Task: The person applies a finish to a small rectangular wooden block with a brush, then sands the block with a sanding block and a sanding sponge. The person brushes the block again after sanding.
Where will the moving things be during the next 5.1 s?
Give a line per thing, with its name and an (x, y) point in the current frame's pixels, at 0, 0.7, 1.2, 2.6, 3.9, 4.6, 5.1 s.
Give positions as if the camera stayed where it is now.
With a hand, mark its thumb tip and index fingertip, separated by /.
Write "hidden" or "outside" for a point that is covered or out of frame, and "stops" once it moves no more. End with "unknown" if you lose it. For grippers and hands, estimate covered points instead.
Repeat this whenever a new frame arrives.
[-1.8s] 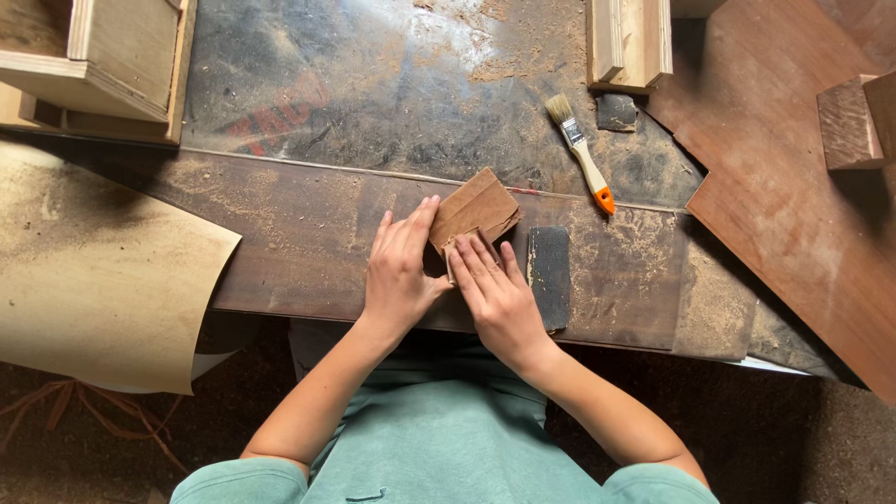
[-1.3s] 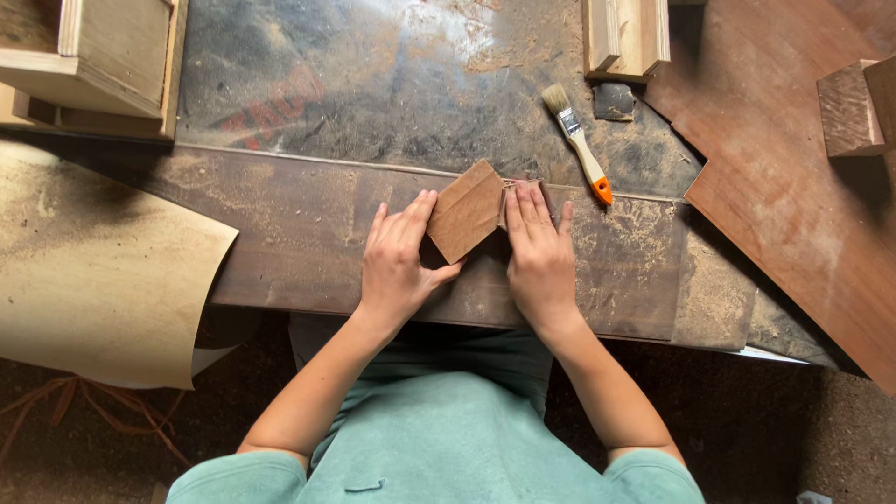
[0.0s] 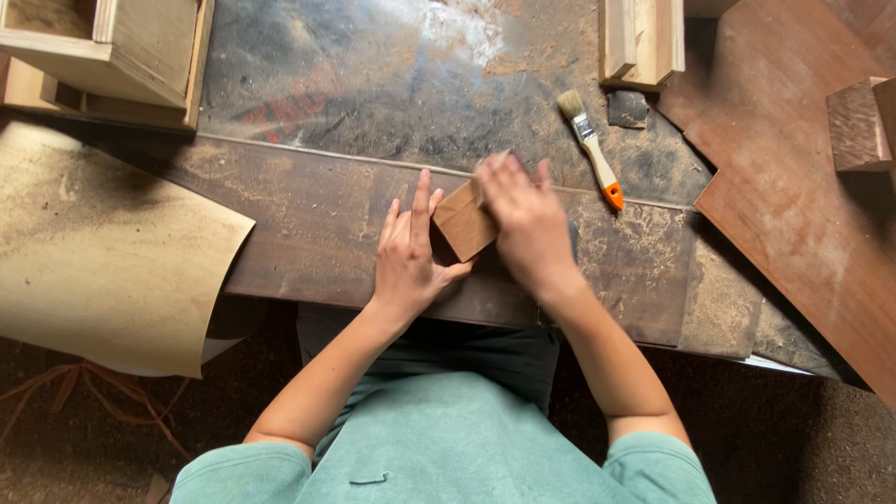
small rectangular wooden block: (470, 216) (470, 214) (489, 204) (464, 223) (495, 188) stops
folded piece of sandpaper: (496, 175) (507, 181) (461, 236) (494, 235) (478, 243) (473, 217) (488, 201)
left hand: (471, 269)/(423, 174) (469, 272)/(425, 177) (460, 257)/(451, 184) (471, 284)/(430, 218) (460, 263)/(483, 233) (483, 265)/(468, 218) (510, 310)/(491, 199)
right hand: (497, 208)/(477, 172) (504, 209)/(489, 181) (485, 261)/(463, 229) (481, 272)/(480, 231) (496, 238)/(509, 213) (499, 232)/(503, 225) (495, 229)/(499, 214)

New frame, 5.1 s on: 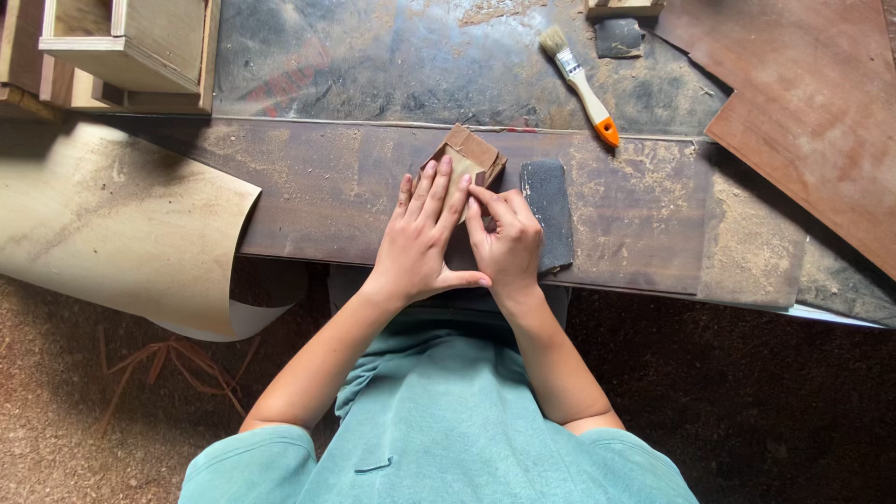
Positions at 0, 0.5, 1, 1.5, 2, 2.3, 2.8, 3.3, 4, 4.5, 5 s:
small rectangular wooden block: (469, 154) (469, 154) (459, 171) (461, 174) (464, 184) (458, 181) (465, 188) (456, 183) (462, 184) (449, 175) (454, 178)
folded piece of sandpaper: (459, 176) (467, 156) (445, 191) (436, 200) (448, 144) (437, 180) (436, 132) (424, 190) (435, 155) (457, 183) (441, 198)
left hand: (492, 284)/(462, 174) (501, 254)/(475, 156) (487, 305)/(462, 193) (478, 314)/(447, 199) (488, 275)/(460, 149) (477, 302)/(443, 179) (490, 251)/(449, 131) (475, 310)/(434, 190) (487, 276)/(446, 158) (493, 318)/(458, 189) (477, 330)/(444, 203)
right hand: (472, 205)/(474, 189) (489, 205)/(512, 132) (466, 220)/(506, 154) (455, 227)/(502, 157) (451, 242)/(497, 145) (455, 252)/(497, 145) (458, 242)/(495, 153) (447, 249)/(495, 149) (450, 247)/(496, 152) (452, 236)/(502, 147) (447, 246)/(510, 142)

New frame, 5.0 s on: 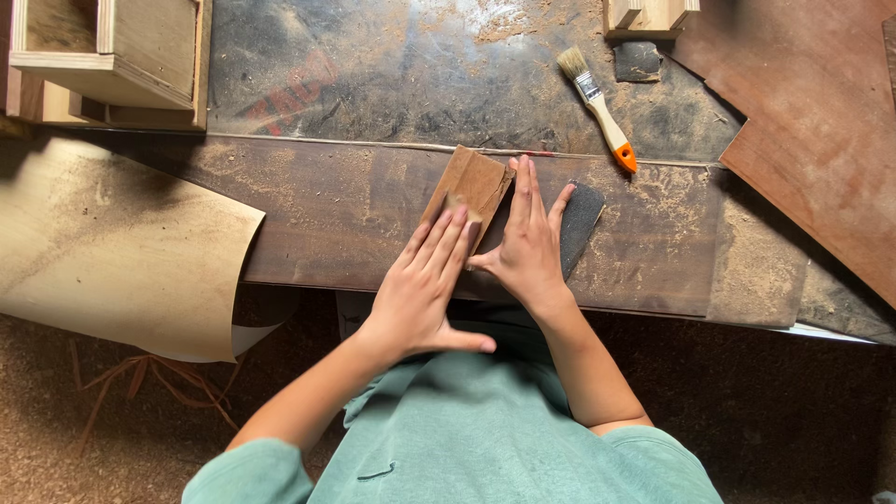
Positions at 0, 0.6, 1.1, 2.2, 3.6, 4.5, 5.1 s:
folded piece of sandpaper: (459, 216) (461, 200) (448, 182) (485, 169) (446, 208) (462, 160) (491, 153)
left hand: (496, 349)/(461, 220) (506, 333)/(466, 203) (498, 308)/(455, 185) (529, 304)/(489, 177) (496, 332)/(455, 208) (512, 286)/(471, 164) (538, 278)/(498, 153)
right hand: (457, 260)/(527, 160) (460, 259)/(518, 163) (458, 260)/(516, 162) (484, 234)/(511, 166) (459, 260)/(516, 164) (463, 251)/(518, 160) (509, 263)/(551, 179)

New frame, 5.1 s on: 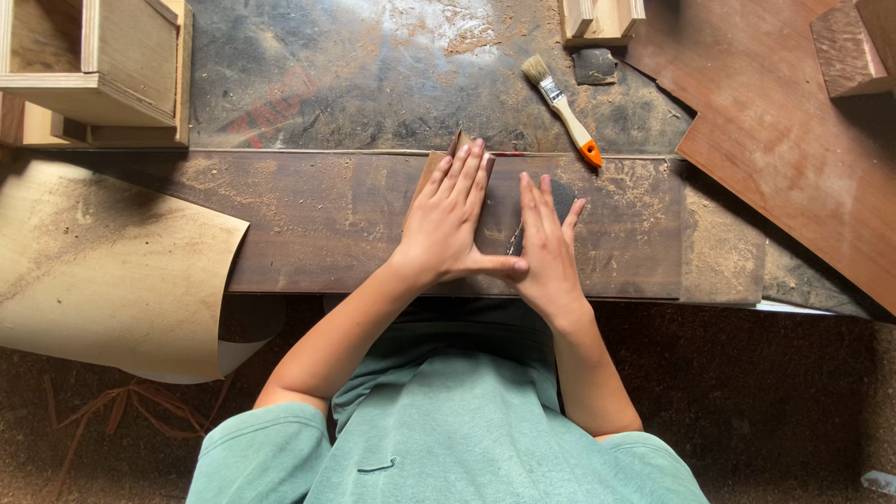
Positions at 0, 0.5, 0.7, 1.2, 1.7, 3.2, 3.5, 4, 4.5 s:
small rectangular wooden block: (445, 186) (425, 209) (423, 209) (445, 191) (443, 175) (447, 196) (445, 189) (461, 166) (462, 165)
folded piece of sandpaper: (470, 151) (462, 184) (454, 183) (459, 207) (472, 169) (527, 183) (523, 194) stops
paintbrush with orange-tipped handle: (561, 111) (561, 111) (561, 111) (561, 111) (561, 111) (561, 111) (561, 111) (567, 102) (523, 134)
left hand: (520, 270)/(478, 152) (498, 315)/(465, 194) (495, 317)/(464, 193) (488, 329)/(461, 208) (499, 294)/(475, 180) (465, 249)/(420, 163) (448, 237)/(413, 168) (467, 217)/(422, 140) (467, 219)/(418, 163)
right hand: (493, 259)/(529, 175) (449, 281)/(488, 176) (439, 281)/(481, 185) (433, 249)/(509, 154) (443, 229)/(510, 156) (537, 196)/(545, 187) (555, 183)/(569, 213) (578, 158)/(604, 146) (565, 165)/(569, 169)

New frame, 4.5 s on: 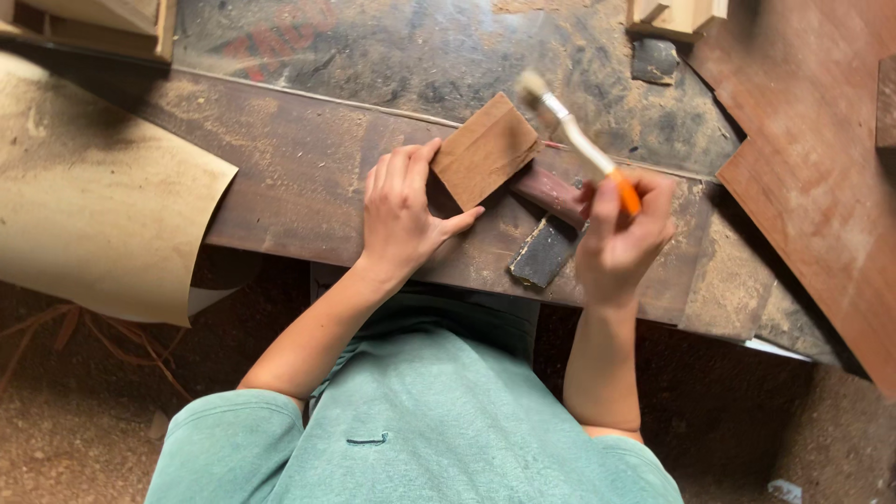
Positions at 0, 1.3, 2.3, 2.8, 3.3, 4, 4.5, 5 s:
small rectangular wooden block: (484, 151) (479, 157) (476, 144) (469, 141) (469, 139) (459, 127) (468, 154) (470, 152)
paintbrush with orange-tipped handle: (578, 140) (582, 203) (605, 221) (509, 225) (509, 237) (522, 222) (578, 205) (579, 188)
left hand: (479, 211)/(436, 141) (475, 216)/(432, 148) (454, 156)/(447, 126) (467, 175)/(448, 126) (465, 175)/(447, 124) (439, 159)/(424, 125) (418, 151)/(418, 129) (469, 206)/(432, 124)
right hand: (605, 175)/(606, 178) (595, 214)/(597, 205) (595, 225)/(624, 240) (500, 230)/(530, 245) (509, 247)/(533, 260) (512, 226)/(538, 244) (574, 197)/(590, 208) (570, 176)/(591, 182)

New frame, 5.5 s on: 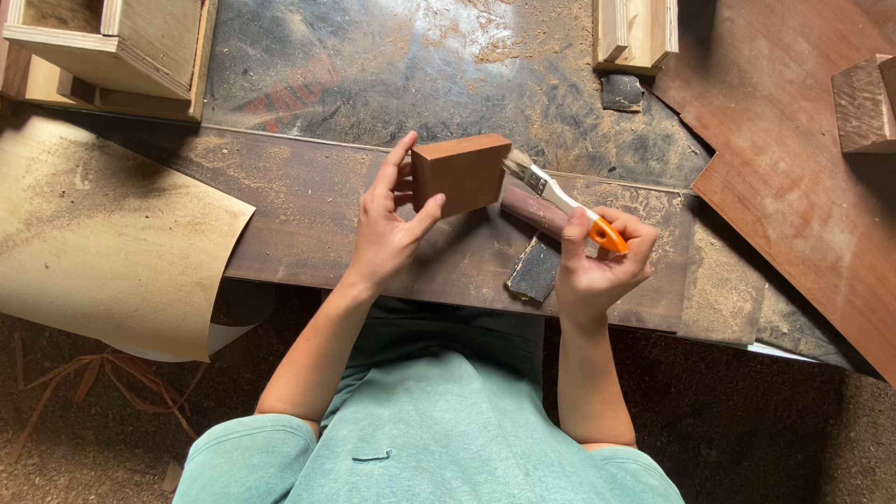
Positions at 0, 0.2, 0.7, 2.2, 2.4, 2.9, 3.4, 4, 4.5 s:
small rectangular wooden block: (459, 174) (462, 172) (463, 182) (478, 187) (478, 188) (462, 184) (454, 189) (458, 181) (463, 187)
paintbrush with orange-tipped handle: (561, 200) (548, 214) (568, 210) (578, 224) (558, 223) (565, 224) (584, 215) (544, 196) (549, 214)
left hand: (444, 197)/(413, 129) (433, 195)/(429, 130) (418, 196)/(468, 142) (480, 223)/(487, 156) (483, 224)/(490, 156) (503, 215)/(485, 160) (464, 232)/(465, 149) (456, 210)/(447, 128) (459, 203)/(451, 132)
right hand: (578, 213)/(601, 224) (583, 224)/(609, 221) (619, 227)/(616, 221) (621, 249)/(620, 239) (592, 232)/(592, 227) (602, 235)/(597, 230) (620, 238)/(609, 220) (579, 196)/(563, 190) (566, 208)/(566, 212)

